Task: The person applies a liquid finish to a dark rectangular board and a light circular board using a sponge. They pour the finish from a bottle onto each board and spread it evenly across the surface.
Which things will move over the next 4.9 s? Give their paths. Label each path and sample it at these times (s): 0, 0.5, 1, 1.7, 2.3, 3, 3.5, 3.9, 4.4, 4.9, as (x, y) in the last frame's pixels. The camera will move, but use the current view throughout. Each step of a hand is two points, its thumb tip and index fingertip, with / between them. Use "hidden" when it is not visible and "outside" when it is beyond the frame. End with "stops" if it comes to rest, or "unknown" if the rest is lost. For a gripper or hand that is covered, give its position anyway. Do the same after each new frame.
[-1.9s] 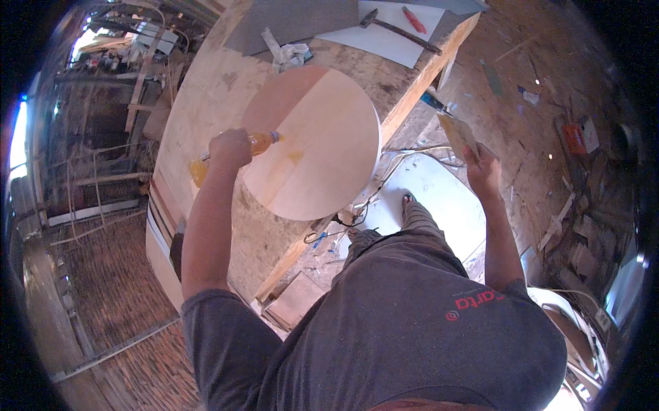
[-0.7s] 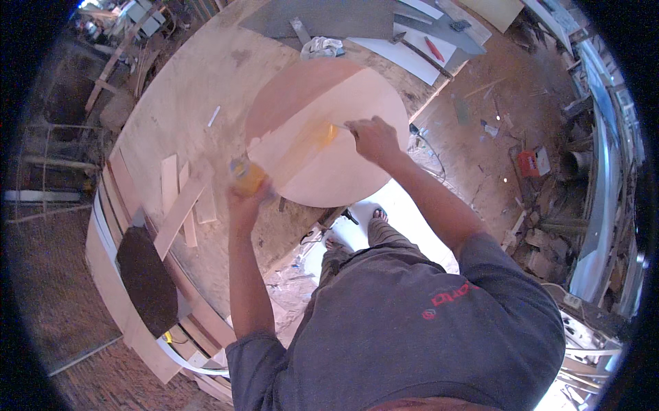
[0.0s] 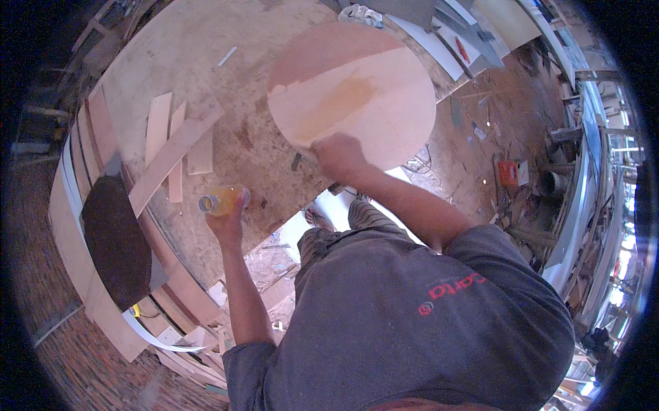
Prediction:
flat rectangular spreader: (307, 152) (368, 100) (346, 184) (370, 136) (382, 76) (385, 76) (369, 74) (405, 58) (420, 80) (401, 72)
left hand: (242, 197)/(227, 191) (249, 199)/(220, 190) (254, 208)/(217, 208) (332, 272)/(325, 274) (348, 275)/(341, 275) (361, 271)/(354, 274) (412, 247)/(405, 252) (406, 239)/(399, 244) (401, 246)/(393, 250) (399, 255)/(392, 257)
right hand: (326, 157)/(323, 153) (385, 101)/(380, 95) (367, 176)/(362, 172) (385, 138)/(381, 136) (399, 77)/(390, 77) (393, 74)/(381, 74) (379, 66)/(373, 73) (418, 56)/(410, 62) (430, 77)/(422, 81) (409, 78)/(401, 78)

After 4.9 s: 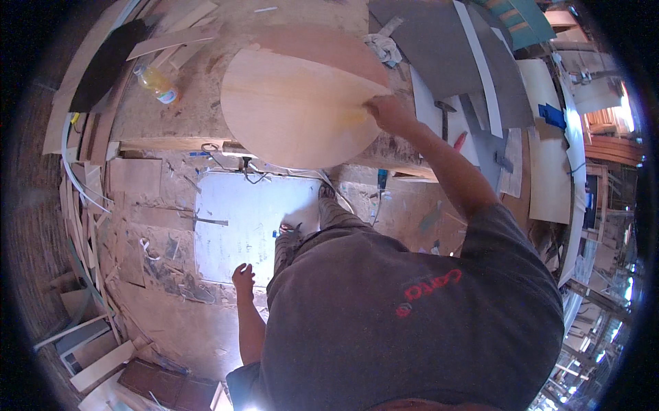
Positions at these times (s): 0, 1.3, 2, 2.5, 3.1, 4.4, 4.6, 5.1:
flat rectangular spreader: (364, 107) (338, 79) (338, 93) (358, 103) (375, 144) (351, 170) (326, 119) (314, 121)
left hand: (249, 268)/(245, 265) (256, 276)/(251, 275) (287, 268)/(281, 269) (270, 256)/(263, 256) (212, 270)/(210, 268) (228, 251)/(224, 250) (211, 237)/(209, 235) (190, 239)/(188, 238)
right hand: (366, 116)/(359, 112) (339, 90)/(333, 81) (358, 85)/(346, 92) (375, 109)/(361, 106) (395, 143)/(390, 139) (365, 167)/(352, 163) (343, 127)/(331, 119) (335, 128)/(327, 125)

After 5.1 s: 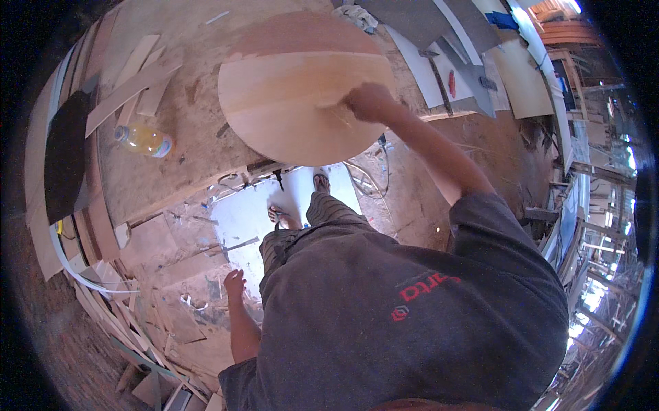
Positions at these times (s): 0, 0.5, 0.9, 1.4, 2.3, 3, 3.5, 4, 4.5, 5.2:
flat rectangular spreader: (332, 107) (332, 113) (308, 81) (313, 176) (276, 119) (267, 92) (227, 98) (267, 104) (235, 143) (261, 132)
left hand: (241, 269)/(237, 268) (240, 251)/(236, 249) (251, 262)/(247, 261) (245, 257)/(241, 256) (252, 264)/(248, 264) (202, 239)/(201, 239) (204, 246)/(202, 245) (200, 240)/(198, 239) stops
right hand: (356, 107)/(345, 106) (351, 119)/(339, 116) (328, 80)/(317, 76) (334, 174)/(330, 168) (294, 125)/(288, 121) (284, 100)/(284, 95) (230, 114)/(233, 107) (282, 112)/(280, 106) (250, 155)/(255, 149) (274, 150)/(276, 143)

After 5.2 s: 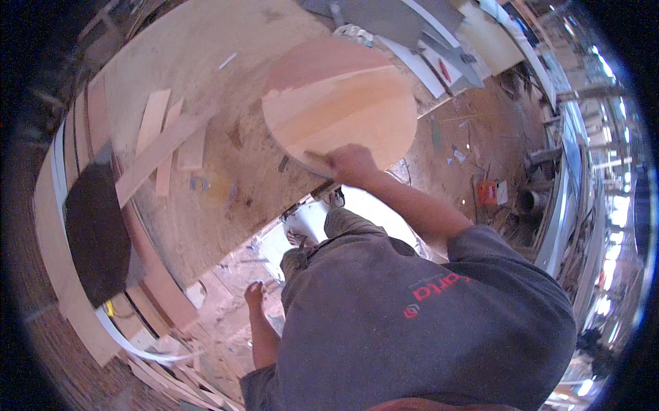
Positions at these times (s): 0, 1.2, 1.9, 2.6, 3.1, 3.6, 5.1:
flat rectangular spreader: (318, 157) (399, 147) (409, 139) (354, 68) (364, 31) (345, 108) (333, 92)
left hand: (263, 280)/(259, 279) (262, 77)/(256, 86) (261, 74)/(255, 91) (294, 180)/(297, 173) (352, 185)/(347, 191) (302, 173)/(302, 184) (308, 161)/(313, 172)
right hand: (337, 169)/(334, 163) (411, 150)/(400, 149) (422, 137)/(413, 141) (358, 60)/(354, 58) (378, 32)/(368, 34) (364, 107)/(350, 101) (353, 88)/(342, 89)

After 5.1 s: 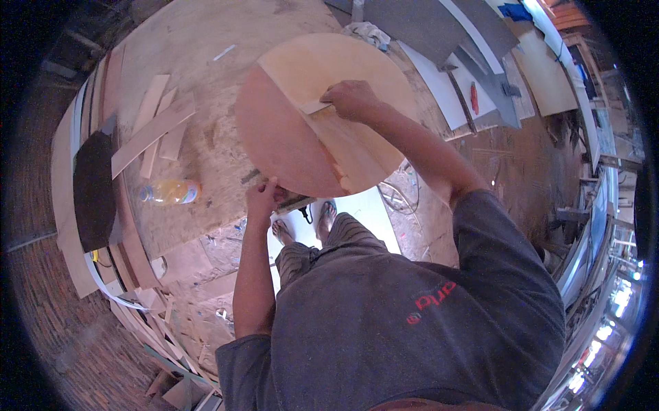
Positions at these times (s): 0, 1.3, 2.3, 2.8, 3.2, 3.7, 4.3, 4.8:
flat rectangular spreader: (315, 106) (322, 149) (318, 107) (328, 222) (396, 190) (391, 188) (410, 135) (319, 148)
round two-tone wooden board: (325, 115) (325, 115) (325, 115) (325, 115) (321, 116) (323, 116) (316, 127) (315, 126)
left hand: (274, 177)/(279, 187) (274, 179)/(277, 186) (264, 175)/(266, 185) (237, 130)/(235, 135) (234, 96)/(232, 106) (241, 77)/(243, 90) (241, 164)/(243, 173) (252, 189)/(249, 192)
right hand: (339, 103)/(328, 103) (351, 155)/(343, 150) (336, 114)/(331, 107) (351, 221)/(344, 218) (396, 196)/(394, 186) (393, 192)/(390, 180) (413, 141)/(411, 133) (331, 155)/(325, 146)

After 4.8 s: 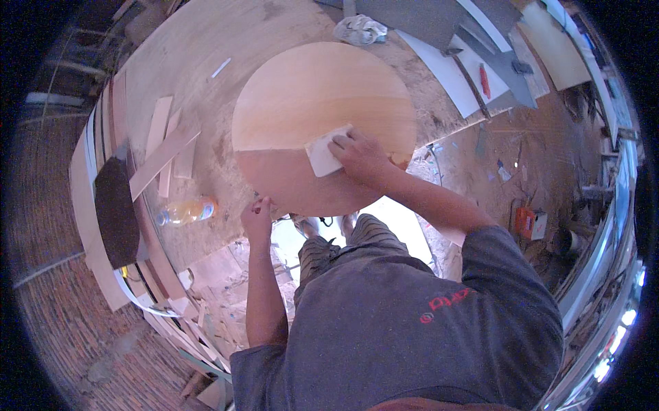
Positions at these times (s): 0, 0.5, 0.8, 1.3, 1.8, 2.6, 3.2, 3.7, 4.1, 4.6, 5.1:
plastic bottle of amber liquid: (187, 212) (187, 212) (187, 212) (187, 212) (195, 199) (240, 183) (275, 165) (266, 166) (265, 168) (273, 166) (248, 170)
flat rectangular spreader: (328, 152) (335, 62) (340, 152) (408, 193) (425, 205) (448, 187) (455, 193) (455, 190) (452, 188) (421, 181) (321, 176)
left hand: (268, 198)/(265, 199) (270, 196)/(264, 196) (275, 194)/(273, 198) (217, 229)/(186, 233) (218, 184)/(205, 181) (235, 179)/(237, 164) (258, 162)/(260, 152) (248, 168)/(252, 155) (251, 174)/(247, 155) (261, 178)/(254, 158) (265, 176)/(260, 159)
right hand: (341, 159)/(334, 149) (354, 72)/(348, 67) (363, 157)/(356, 151) (409, 210)/(416, 198) (425, 221)/(434, 218) (445, 200)/(448, 199) (455, 203)/(456, 199) (455, 199)/(456, 196) (453, 198)/(454, 196) (421, 197)/(423, 187) (328, 197)/(328, 179)

